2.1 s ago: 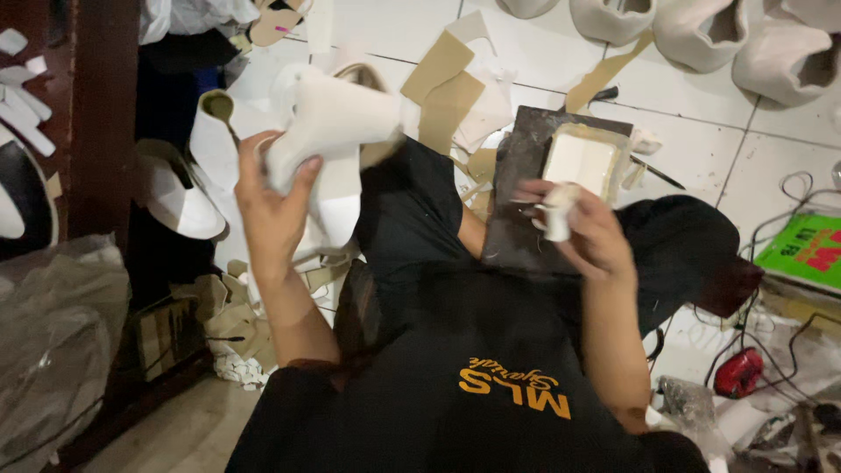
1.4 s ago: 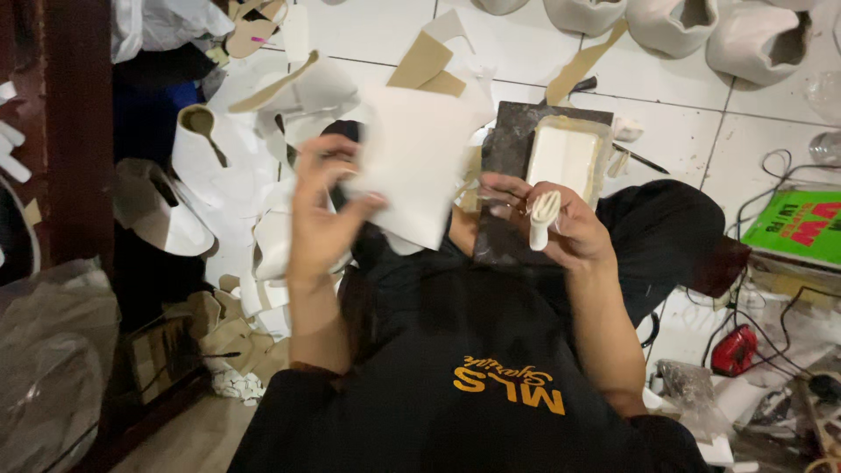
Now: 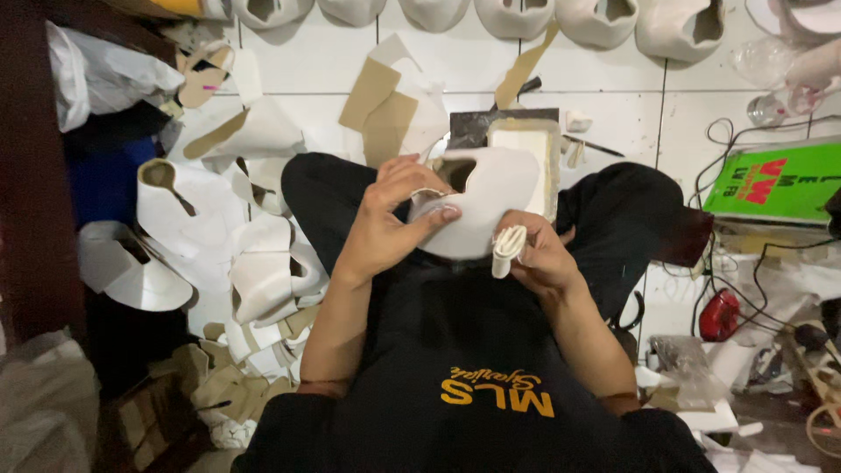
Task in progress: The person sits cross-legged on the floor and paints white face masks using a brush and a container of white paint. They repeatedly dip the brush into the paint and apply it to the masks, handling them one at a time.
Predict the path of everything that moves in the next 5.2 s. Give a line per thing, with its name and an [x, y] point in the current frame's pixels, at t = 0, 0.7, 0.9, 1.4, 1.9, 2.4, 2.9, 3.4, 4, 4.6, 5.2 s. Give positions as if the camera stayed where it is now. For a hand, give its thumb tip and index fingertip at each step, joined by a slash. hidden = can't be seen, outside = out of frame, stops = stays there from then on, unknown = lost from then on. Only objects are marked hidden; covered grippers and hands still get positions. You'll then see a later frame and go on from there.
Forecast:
white mask-like shoe upper: [480, 200] [456, 170] [454, 154] [426, 162] [392, 164] [401, 187] [416, 198] [341, 195] [322, 188] [343, 195] [351, 176]
small folded white applicator brush: [506, 250] [478, 286] [519, 224] [525, 257] [589, 197] [509, 245] [489, 253] [593, 235] [539, 165] [519, 154] [538, 202]
left hand: [463, 222]/[453, 207] [439, 221]/[424, 214] [439, 238]/[434, 229] [327, 207]/[387, 177] [362, 200]/[393, 165] [334, 199]/[388, 147] [373, 192]/[420, 157] [355, 239]/[363, 193] [310, 203]/[324, 175] [336, 206]/[336, 170] [354, 198]/[363, 160]
right hand: [519, 265]/[501, 252] [483, 285]/[475, 272] [522, 233]/[502, 226] [533, 264]/[508, 265] [597, 202]/[588, 189] [516, 255]/[516, 235] [489, 269]/[497, 255] [597, 240]/[617, 230] [543, 179]/[551, 173] [523, 164]/[534, 173] [531, 220]/[540, 215]

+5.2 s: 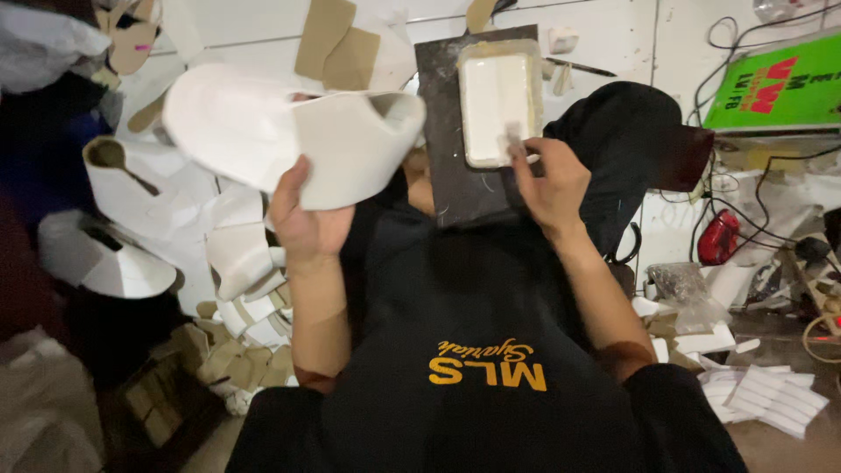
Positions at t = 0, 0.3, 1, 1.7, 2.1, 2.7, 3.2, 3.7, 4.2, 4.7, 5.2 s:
white mask-like shoe upper: [296, 135] [357, 139] [372, 117] [393, 132] [404, 139] [392, 134] [396, 128] [396, 131] [410, 129] [389, 127] [410, 139]
small folded white applicator brush: [518, 141] [516, 144] [544, 133] [446, 192] [504, 75] [470, 116] [433, 204] [477, 64] [442, 202] [468, 112] [504, 167]
left hand: [302, 161]/[308, 114] [352, 151]/[357, 110] [386, 159]/[381, 114] [392, 165]/[439, 135] [383, 161]/[430, 124] [375, 157]/[430, 122] [349, 143]/[407, 101] [375, 160]/[436, 117] [341, 137]/[387, 96] [348, 146]/[403, 108] [346, 127]/[400, 103]
right hand: [512, 163]/[521, 155] [517, 153]/[528, 148] [546, 152]/[558, 148] [461, 199]/[468, 183] [496, 101]/[508, 95] [468, 143]/[479, 140] [447, 206]/[447, 195] [478, 108]/[486, 101] [458, 192]/[461, 183] [483, 137]/[494, 130] [504, 164]/[500, 161]

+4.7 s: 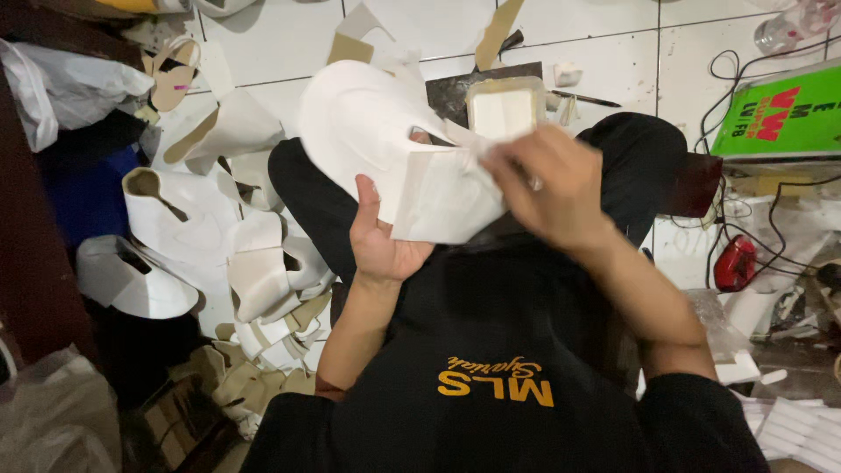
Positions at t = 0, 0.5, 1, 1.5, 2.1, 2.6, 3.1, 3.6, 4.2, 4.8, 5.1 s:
white mask-like shoe upper: [401, 158] [420, 168] [425, 154] [423, 161] [425, 163] [425, 166] [412, 160] [426, 175] [427, 155] [421, 173] [405, 158]
small folded white applicator brush: [473, 145] [508, 194] [487, 180] [496, 145] [477, 155] [475, 124] [463, 187] [480, 170] [428, 201] [477, 214] [442, 210]
left hand: [363, 176]/[414, 140] [362, 158]/[412, 136] [394, 173]/[444, 146] [380, 190]/[433, 156] [371, 201]/[438, 153] [382, 211]/[451, 171] [361, 199]/[423, 158] [363, 193]/[427, 155] [372, 203]/[444, 163] [354, 168]/[392, 146] [367, 188]/[394, 152]
right hand: [487, 167]/[498, 160] [508, 191]/[504, 189] [490, 188]/[499, 177] [487, 182]/[493, 178] [472, 172]/[475, 163] [467, 159]/[475, 155] [468, 195]/[476, 189] [489, 175]/[498, 173] [459, 182]/[461, 181] [485, 217]/[483, 206] [445, 210]/[439, 203]

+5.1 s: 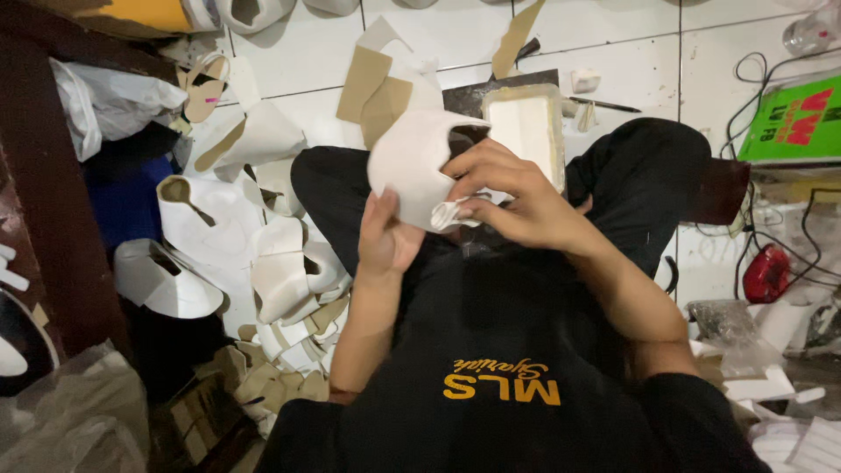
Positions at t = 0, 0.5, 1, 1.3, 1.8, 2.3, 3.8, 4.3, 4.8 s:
white mask-like shoe upper: [418, 164] [340, 161] [381, 179] [400, 168] [398, 158] [436, 172] [427, 164] [430, 184] [428, 170]
small folded white applicator brush: [453, 214] [539, 117] [516, 118] [519, 175] [551, 153] [496, 146] [501, 190] [477, 139] [425, 189]
left hand: [382, 193]/[408, 158] [355, 208]/[324, 161] [388, 212]/[360, 165] [398, 190]/[382, 147] [366, 175]/[389, 130] [382, 191]/[426, 148] [353, 157]/[417, 119] [384, 190]/[421, 157] [377, 197]/[423, 151]
right hand: [456, 214]/[451, 207] [541, 128]/[548, 119] [519, 130]/[528, 128] [525, 185]/[532, 179] [556, 168]/[566, 165] [505, 169]/[512, 159] [511, 189]/[515, 172] [481, 158]/[488, 147] [448, 203]/[442, 192]

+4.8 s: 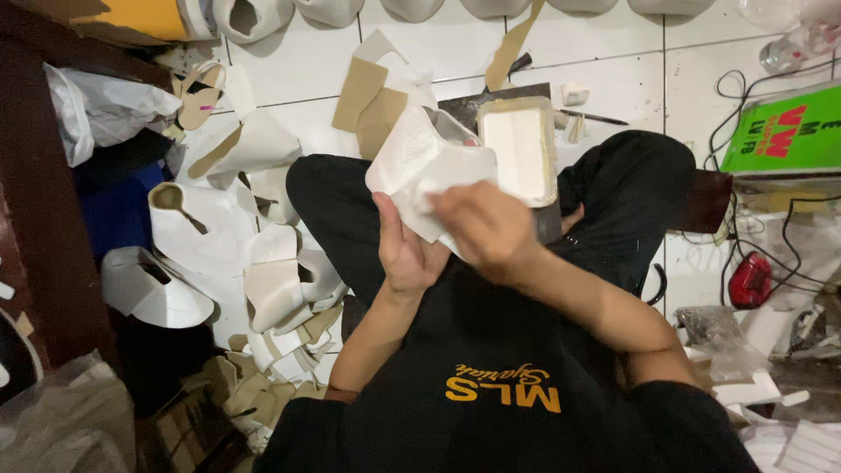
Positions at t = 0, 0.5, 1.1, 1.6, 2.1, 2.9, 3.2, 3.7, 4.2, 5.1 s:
white mask-like shoe upper: [427, 177] [444, 196] [434, 180] [438, 186] [447, 185] [439, 179] [429, 166] [421, 162] [423, 149] [447, 111]
small folded white applicator brush: [426, 196] [483, 147] [455, 186] [489, 142] [472, 205] [470, 223] [477, 194] [523, 151] [443, 207] [456, 101]
left hand: [376, 203]/[422, 158] [374, 203]/[423, 158] [367, 209]/[445, 164] [370, 225]/[446, 178] [362, 204]/[433, 158] [378, 211]/[460, 169] [394, 228]/[461, 185] [354, 185]/[403, 135] [364, 212]/[432, 149] [423, 181]/[418, 161]
right hand: [448, 209]/[441, 199] [488, 171]/[485, 162] [452, 193]/[456, 189] [488, 171]/[489, 169] [470, 208]/[472, 206] [472, 218]/[476, 215] [489, 201]/[488, 189] [521, 164]/[523, 153] [462, 215]/[455, 218] [467, 101]/[466, 86]

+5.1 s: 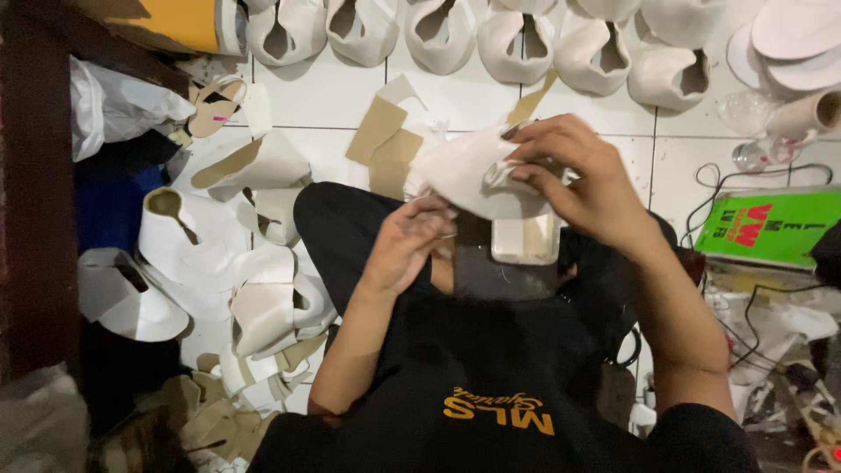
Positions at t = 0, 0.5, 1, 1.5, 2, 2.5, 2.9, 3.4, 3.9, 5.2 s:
white mask-like shoe upper: [480, 173] [438, 51] outside outside [313, 26] hidden hidden hidden hidden hidden
white mask-like shoe upper: [252, 163] [252, 163] [252, 163] [252, 163] [242, 175] [228, 132] [333, 183] [410, 247] [407, 261] [409, 253]
small folded white applicator brush: [503, 175] [452, 29] [350, 12] outside [570, 192] [591, 231] [554, 261] [473, 273] [452, 292] [484, 364]
left hand: [445, 231]/[441, 212] [343, 155]/[366, 160] [317, 152]/[349, 134] [322, 148]/[355, 134] [301, 180]/[276, 167] [230, 148]/[210, 164] [284, 221]/[280, 191] [428, 319]/[439, 301] [431, 376]/[441, 291] [377, 249]/[406, 233]
right hand: [513, 176]/[515, 164] [453, 31]/[460, 23] outside [279, 25]/[269, 5] [583, 184]/[591, 178] [597, 263]/[610, 236] [567, 272]/[559, 252] [490, 277]/[475, 270] [461, 299]/[462, 296] [499, 369]/[495, 360]

